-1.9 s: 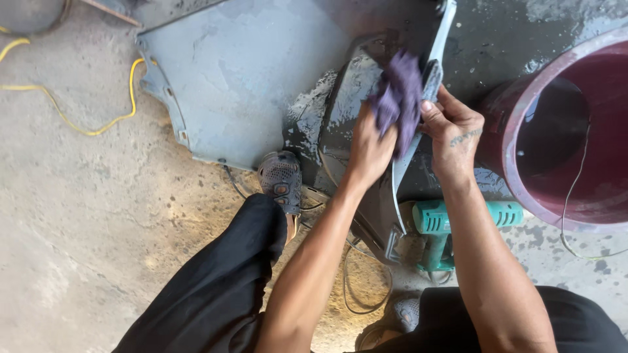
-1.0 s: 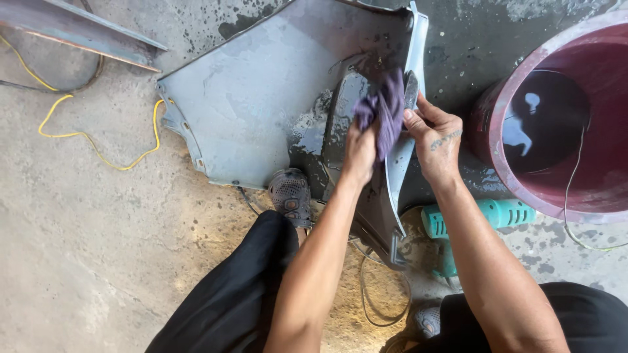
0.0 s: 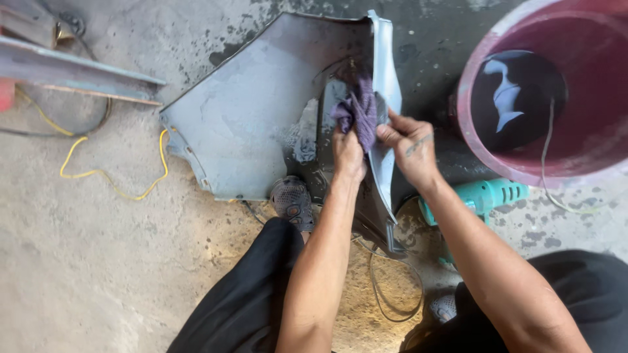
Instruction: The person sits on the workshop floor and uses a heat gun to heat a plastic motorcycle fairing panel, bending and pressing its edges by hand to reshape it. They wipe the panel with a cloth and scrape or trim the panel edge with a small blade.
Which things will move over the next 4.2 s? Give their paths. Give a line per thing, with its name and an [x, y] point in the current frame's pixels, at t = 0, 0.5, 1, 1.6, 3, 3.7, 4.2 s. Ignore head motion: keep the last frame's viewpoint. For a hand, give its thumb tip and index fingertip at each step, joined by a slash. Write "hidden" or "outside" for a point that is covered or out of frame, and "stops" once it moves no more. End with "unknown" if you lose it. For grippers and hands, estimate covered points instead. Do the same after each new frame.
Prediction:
purple cloth: [357, 113] [348, 115] [356, 122] [353, 132] [352, 143] [354, 145] [353, 149]
small flat grey blade: [381, 109] [374, 150] [372, 149] [373, 139] [376, 123] [371, 140] [370, 139]
left hand: [359, 117]/[361, 105] [348, 124]/[353, 116] [351, 137]/[357, 126] [343, 136]/[354, 127] [337, 143]/[349, 138] [339, 142]/[350, 139] [344, 155]/[350, 144]
right hand: [378, 126]/[381, 111] [376, 165]/[381, 140] [372, 165]/[379, 141] [377, 151]/[380, 129] [384, 137]/[376, 111] [380, 150]/[371, 129] [377, 149]/[369, 128]

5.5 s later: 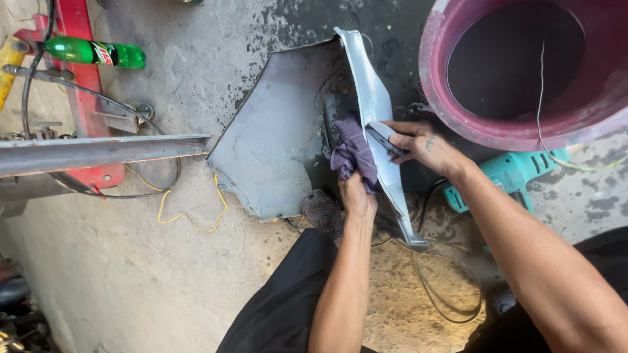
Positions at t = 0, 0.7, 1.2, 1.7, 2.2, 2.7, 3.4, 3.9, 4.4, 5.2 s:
grey plastic fairing panel: [309, 137] [311, 133] [305, 137] [305, 136] [304, 144] [307, 135] [303, 139] [304, 131] [267, 105] [313, 98]
purple cloth: [353, 152] [351, 125] [331, 69] [330, 110] [328, 127] [332, 134] [479, 69] stops
small flat grey blade: [383, 135] [389, 121] [384, 118] hidden hidden hidden hidden hidden hidden hidden
left hand: [361, 159]/[355, 140] [361, 130]/[355, 116] [338, 76]/[329, 68] [351, 132]/[331, 126] [338, 186]/[310, 184] [330, 133]/[323, 129] [272, 207]/[267, 192] [295, 197]/[311, 195] [265, 169]/[249, 156] [263, 154]/[240, 132]
right hand: [388, 138]/[379, 124] [395, 130]/[392, 109] [393, 129]/[393, 102] [509, 60]/[523, 37] [367, 170]/[386, 117] [378, 176]/[377, 136] [495, 99]/[488, 69] [399, 191]/[389, 160] [393, 182]/[390, 150] [500, 213]/[531, 193]

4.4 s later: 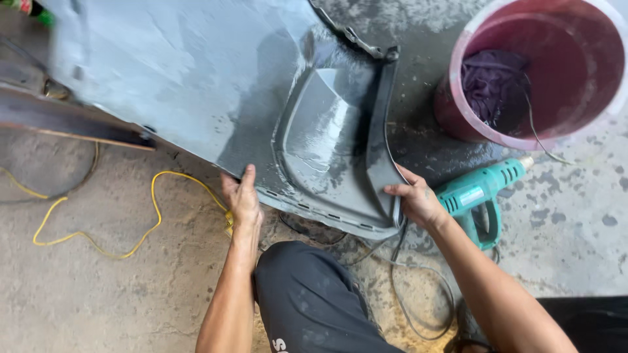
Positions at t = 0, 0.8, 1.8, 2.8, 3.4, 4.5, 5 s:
grey plastic fairing panel: [255, 103] [331, 94] [389, 71] [346, 90] [357, 89] [368, 83] [356, 84]
teal heat gun: [475, 194] [475, 194] [407, 123] [390, 98] [402, 98] [394, 91] [386, 84]
left hand: [254, 164]/[235, 148] [307, 122]/[287, 93] [338, 155]/[325, 112] [329, 131]/[310, 100] [348, 126]/[332, 90] [395, 98]/[378, 58] [384, 98]/[365, 61]
right hand: [388, 190]/[382, 162] [460, 231]/[481, 214] [406, 97]/[394, 99] [395, 68]/[384, 73] [409, 68]/[395, 72] [411, 63]/[392, 71] [399, 63]/[385, 72]

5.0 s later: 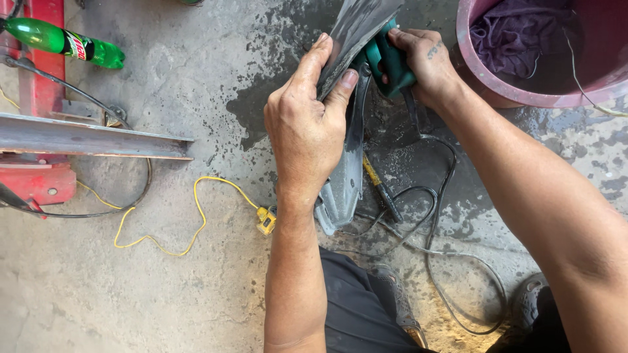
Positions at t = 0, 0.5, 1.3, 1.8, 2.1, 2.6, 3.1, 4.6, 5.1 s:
grey plastic fairing panel: [348, 64] [342, 78] [353, 61] [349, 61] [342, 61] [346, 63] [345, 64] [339, 63] [336, 63]
left hand: [352, 73]/[325, 37] [339, 74]/[315, 42] [364, 74]/[336, 38] [357, 72]/[328, 37] [351, 70]/[323, 37] [357, 74]/[330, 39] [354, 72]/[327, 38] [348, 69]/[320, 35] [344, 69]/[318, 37]

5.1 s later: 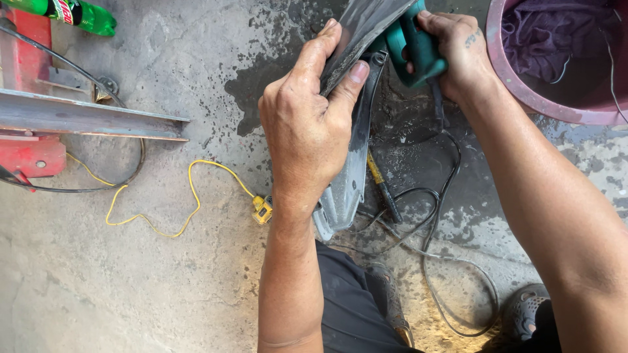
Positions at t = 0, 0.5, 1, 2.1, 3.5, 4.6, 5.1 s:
grey plastic fairing panel: [353, 57] [358, 55] [389, 49] [379, 52] [352, 79] [278, 70] [235, 64]
teal heat gun: [412, 44] [412, 51] [426, 60] [414, 57] [402, 36] [393, 33] [404, 42]
left hand: [363, 65]/[335, 25] [371, 62]/[340, 24] [404, 62]/[375, 17] [392, 62]/[362, 17] [348, 64]/[325, 26] [228, 109]/[219, 103] [185, 138]/[179, 128]
right hand: [427, 12]/[412, 24] [426, 16]/[410, 23] [439, 27]/[413, 33] [434, 20]/[413, 28] [420, 24]/[406, 38] [410, 35]/[393, 45] [422, 47]/[404, 50]

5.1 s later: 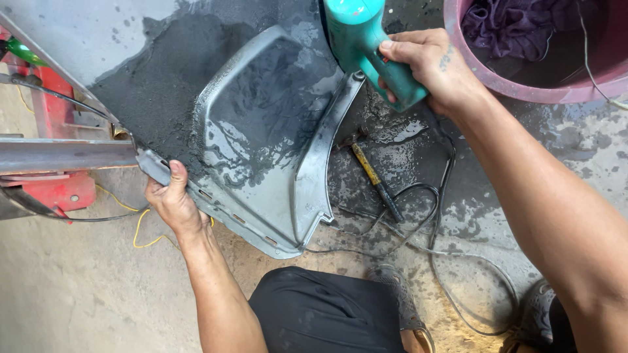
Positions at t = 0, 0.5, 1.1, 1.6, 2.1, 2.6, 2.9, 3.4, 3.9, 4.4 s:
grey plastic fairing panel: [216, 88] [249, 78] [285, 101] [286, 90] [278, 87] [270, 85] [271, 84] [273, 85] [276, 83] [283, 97]
teal heat gun: [368, 44] [406, 43] [478, 34] [494, 11] [470, 17] [456, 18] [478, 8] [456, 21] [466, 11] [450, 19]
left hand: [176, 163]/[172, 154] [224, 157]/[217, 146] [272, 173]/[269, 183] [311, 135]/[302, 131] [290, 131]/[281, 133] [267, 122]/[265, 144] [278, 121]/[271, 133] [285, 118]/[277, 136] [293, 122]/[285, 136] [299, 132]/[291, 142]
right hand: [384, 47]/[371, 52] [431, 55]/[412, 58] [523, 48]/[481, 48] [538, 46]/[488, 62] [512, 63]/[456, 55] [496, 67]/[446, 67] [506, 65]/[460, 75] [493, 67]/[452, 83] [499, 67]/[451, 77] [491, 58]/[448, 61]

